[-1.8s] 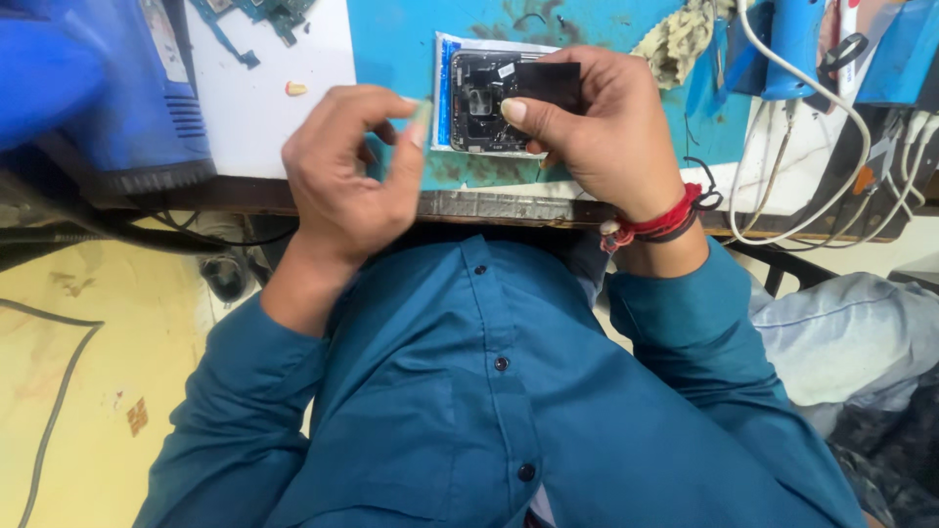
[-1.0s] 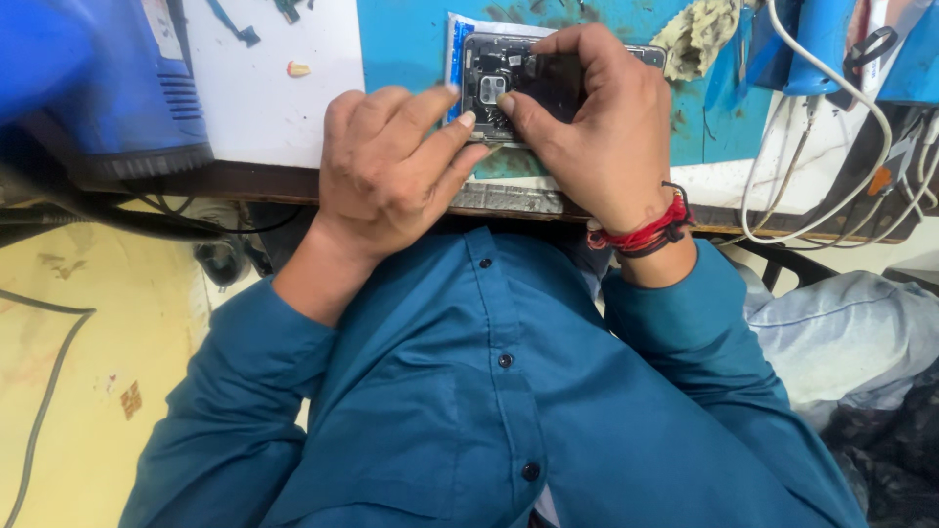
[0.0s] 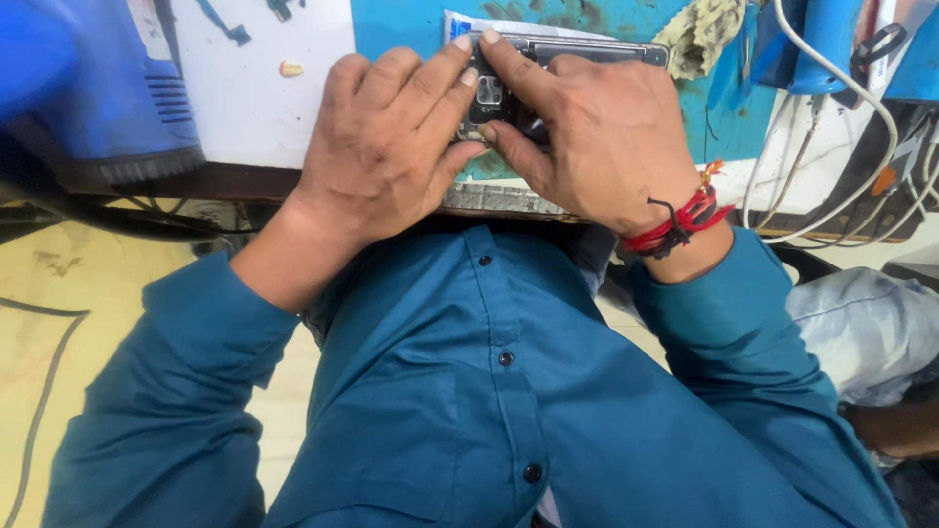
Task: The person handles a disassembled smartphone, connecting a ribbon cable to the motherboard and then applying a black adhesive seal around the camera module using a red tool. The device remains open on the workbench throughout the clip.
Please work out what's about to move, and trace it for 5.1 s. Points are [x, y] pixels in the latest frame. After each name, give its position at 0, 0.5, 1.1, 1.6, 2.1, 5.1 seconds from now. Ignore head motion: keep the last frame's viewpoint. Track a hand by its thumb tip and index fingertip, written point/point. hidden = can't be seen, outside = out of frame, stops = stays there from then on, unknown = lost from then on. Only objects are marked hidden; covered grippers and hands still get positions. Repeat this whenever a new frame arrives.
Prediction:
left hand: [466, 146]/[457, 77] [456, 146]/[455, 99] [458, 150]/[455, 102] [489, 136]/[489, 66] [452, 140]/[494, 70] [509, 197]/[505, 69]
right hand: [492, 131]/[491, 34] [505, 126]/[497, 43] [516, 122]/[512, 48] [513, 125]/[510, 47] [575, 106]/[593, 59] unknown

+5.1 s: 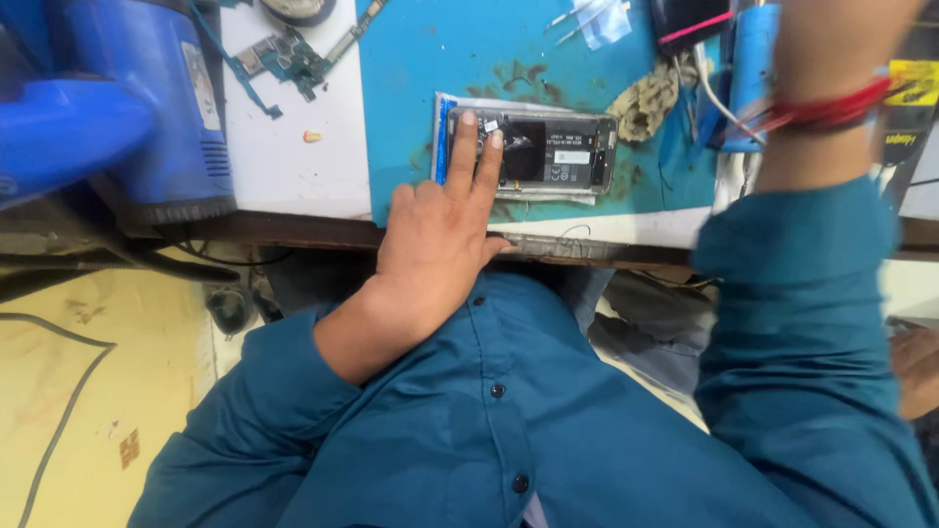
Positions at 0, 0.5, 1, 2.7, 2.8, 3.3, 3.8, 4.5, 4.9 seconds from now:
opened black smartphone: [531, 151] [538, 147] [542, 149] [540, 160] [536, 163] [487, 179] [494, 170] [505, 157] [506, 148]
black motherboard cover with film flap: [505, 150] [513, 148] [515, 147] [497, 132] hidden hidden hidden [478, 153] [479, 145]
left hand: [499, 246]/[492, 138] [505, 236]/[499, 138] [504, 235]/[502, 137] [504, 233]/[500, 134] [502, 234]/[495, 140] [480, 240]/[468, 161] [478, 242]/[464, 175] [477, 239]/[465, 144] [479, 239]/[466, 141]

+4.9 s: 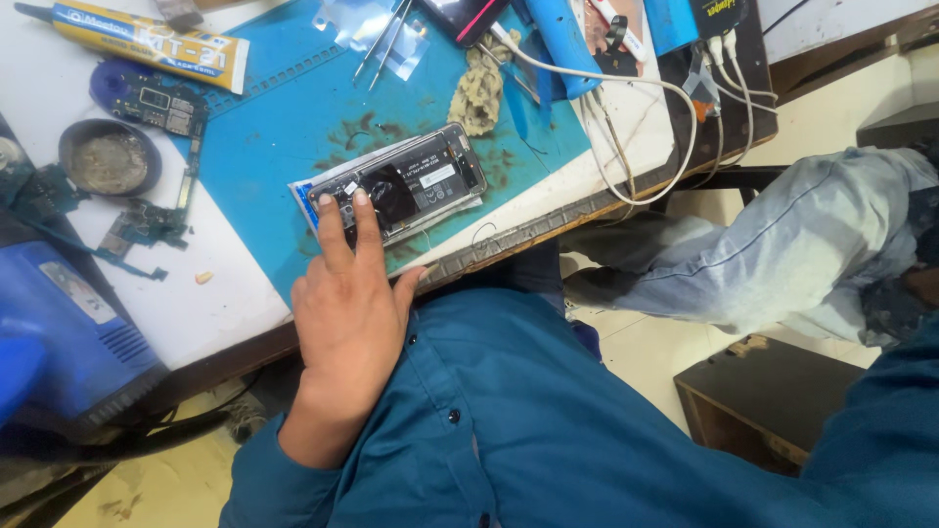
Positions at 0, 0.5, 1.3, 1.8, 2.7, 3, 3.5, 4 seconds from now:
red precision screwdriver: hidden hidden [386, 68] [353, 106] [367, 121] [367, 131] [357, 159] [415, 105]
left hand: [419, 272]/[359, 197] [435, 265]/[374, 194] [301, 172]/[271, 145] [318, 192]/[271, 167] [322, 198]/[293, 176] [315, 199]/[304, 200] [315, 205]/[309, 202] [399, 234]/[365, 191]
right hand: [792, 30]/[813, 18] outside [368, 71]/[403, 83] [360, 92]/[364, 67] [363, 111]/[370, 80] [367, 123]/[373, 91] [355, 161]/[347, 117] [420, 111]/[424, 73]

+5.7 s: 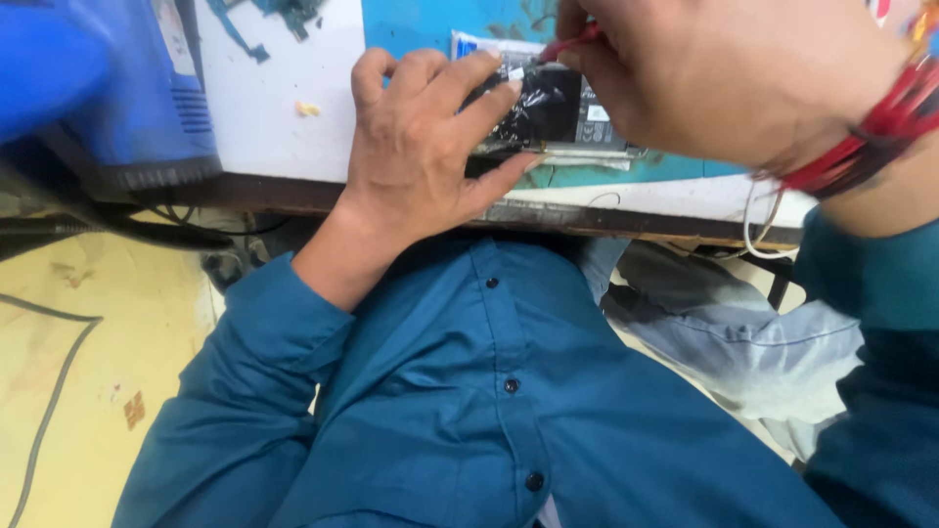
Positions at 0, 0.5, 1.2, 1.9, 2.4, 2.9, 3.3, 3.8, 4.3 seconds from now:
opened black smartphone: [546, 106] [547, 101] [555, 84] stops
black motherboard cover with film flap: [524, 106] [524, 102] [506, 93] [506, 93] [506, 93] [506, 93] [506, 93] [498, 90] [497, 80]
red precision screwdriver: hidden [550, 54] outside [512, 43] [516, 65] [522, 66] [519, 76] [522, 97] hidden
left hand: [519, 161]/[500, 94] [514, 158]/[495, 93] [408, 98]/[335, 16] [424, 87]/[406, 61] [428, 96]/[425, 86] [430, 99]/[427, 88] [446, 107]/[442, 79] [488, 146]/[465, 77] [482, 143]/[462, 80]

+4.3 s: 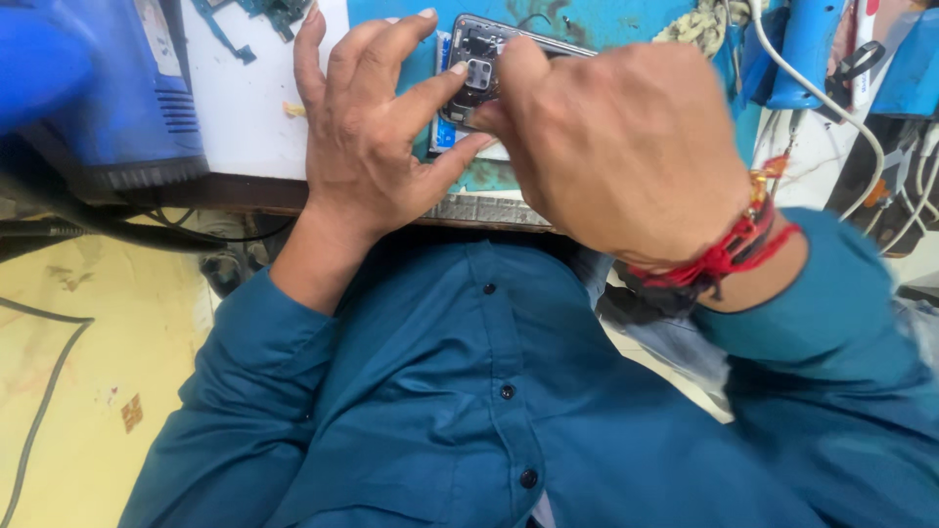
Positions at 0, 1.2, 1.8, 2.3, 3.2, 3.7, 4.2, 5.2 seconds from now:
black motherboard cover with film flap: [484, 81] hidden [489, 76] [520, 95] [510, 80] stops
red precision screwdriver: hidden hidden [538, 54] [606, 57] [645, 9] [611, 5] [575, 1] [569, 19]
left hand: [474, 144]/[453, 81] [450, 145]/[443, 101] [472, 146]/[445, 87] [526, 127]/[517, 55] [398, 1]/outside [416, 35]/outside [460, 40]/[445, 16] [464, 47]/[463, 32]
right hand: [492, 119]/[524, 102] [482, 117]/[492, 93] [508, 79]/[538, 60] [626, 61]/[635, 22] [636, 12]/outside outside [578, 8]/outside [557, 19]/outside

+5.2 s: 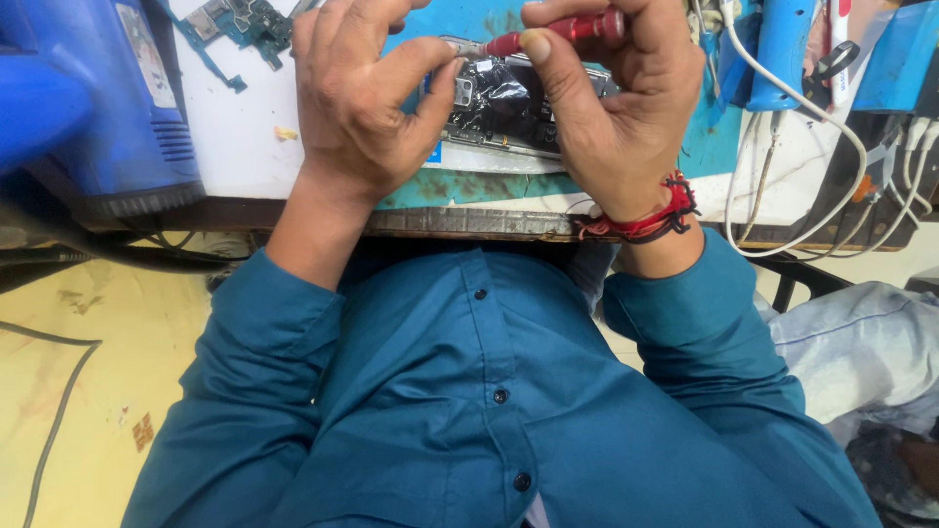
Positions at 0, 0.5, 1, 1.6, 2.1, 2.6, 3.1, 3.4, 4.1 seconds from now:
black motherboard cover with film flap: [494, 97] [494, 97] [490, 99] [492, 109] [489, 111] [481, 112] [481, 115] [481, 114] [491, 112]
red precision screwdriver: [546, 35] [548, 33] [542, 29] [517, 58] [505, 63] hidden hidden hidden outside
left hand: [449, 65]/[446, 51] [450, 67]/[452, 49] [482, 150]/[439, 0] [491, 168]/[436, 16] [492, 167]/[437, 15] [496, 169]/[435, 20] [495, 173]/[438, 18] [494, 174]/[439, 17] [495, 172]/[432, 12]
right hand: [535, 35]/[563, 10] [531, 31]/[560, 6] [533, 33]/outside [516, 64]/[513, 20] [497, 73]/[488, 46] [478, 69]/[535, 58] [490, 76]/[541, 63] [490, 79]/[528, 57] outside

